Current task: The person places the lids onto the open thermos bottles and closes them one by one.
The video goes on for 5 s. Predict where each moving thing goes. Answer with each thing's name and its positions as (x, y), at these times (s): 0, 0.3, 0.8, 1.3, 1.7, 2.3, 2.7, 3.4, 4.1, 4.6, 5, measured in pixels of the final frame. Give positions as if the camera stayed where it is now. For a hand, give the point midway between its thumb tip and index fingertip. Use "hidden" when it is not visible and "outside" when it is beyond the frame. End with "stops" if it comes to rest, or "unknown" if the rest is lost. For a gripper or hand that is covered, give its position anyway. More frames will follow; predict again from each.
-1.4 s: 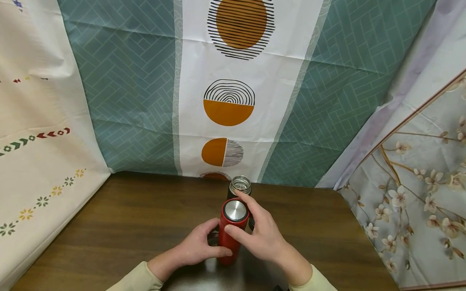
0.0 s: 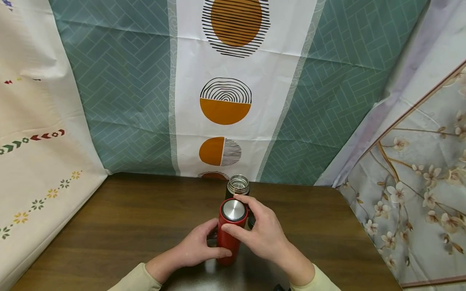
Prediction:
red thermos bottle: (229, 244) (228, 244) (228, 244) (228, 244) (228, 244) (226, 242) (214, 237) (201, 224) (187, 210) (185, 204) (186, 204)
red lid with silver top: (233, 213) (234, 214) (233, 214) (233, 214) (233, 214) (229, 213) (217, 209) (201, 198) (188, 183) (185, 177) (187, 177)
left hand: (229, 237) (229, 237) (229, 237) (230, 238) (231, 238) (228, 237) (216, 232) (201, 221) (186, 206) (185, 201) (186, 201)
right hand: (227, 212) (226, 210) (226, 212) (226, 213) (225, 213) (221, 212) (209, 208) (193, 196) (181, 180) (179, 173) (181, 173)

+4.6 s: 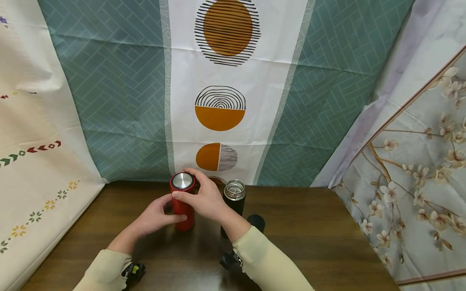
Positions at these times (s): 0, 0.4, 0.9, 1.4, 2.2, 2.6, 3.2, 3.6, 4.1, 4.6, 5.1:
left hand: (183, 207) (184, 208) (184, 207) (180, 203) (168, 209) (174, 214) (195, 226) (209, 226) (220, 220) (227, 214) (231, 212)
right hand: (176, 181) (178, 180) (181, 182) (190, 194) (212, 213) (227, 217) (251, 207) (254, 207) (254, 215) (252, 220) (250, 224)

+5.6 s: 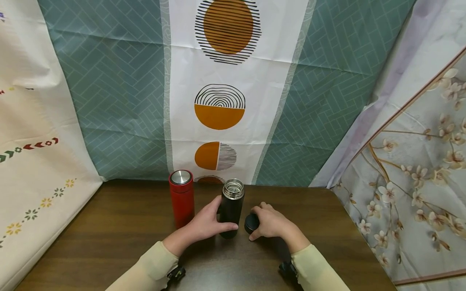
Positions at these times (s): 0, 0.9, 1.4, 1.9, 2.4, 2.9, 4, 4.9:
black thermos bottle: (231, 211) (230, 215) (230, 223) (232, 236) (234, 238) stops
black thermos lid: (253, 223) (254, 219) (258, 213) (263, 211) (258, 213) (249, 212) (245, 211) (244, 213)
left hand: (231, 210) (231, 217) (231, 225) (235, 239) stops
right hand: (248, 226) (247, 223) (249, 216) (252, 213) (248, 216) (238, 215) (231, 214) (231, 215)

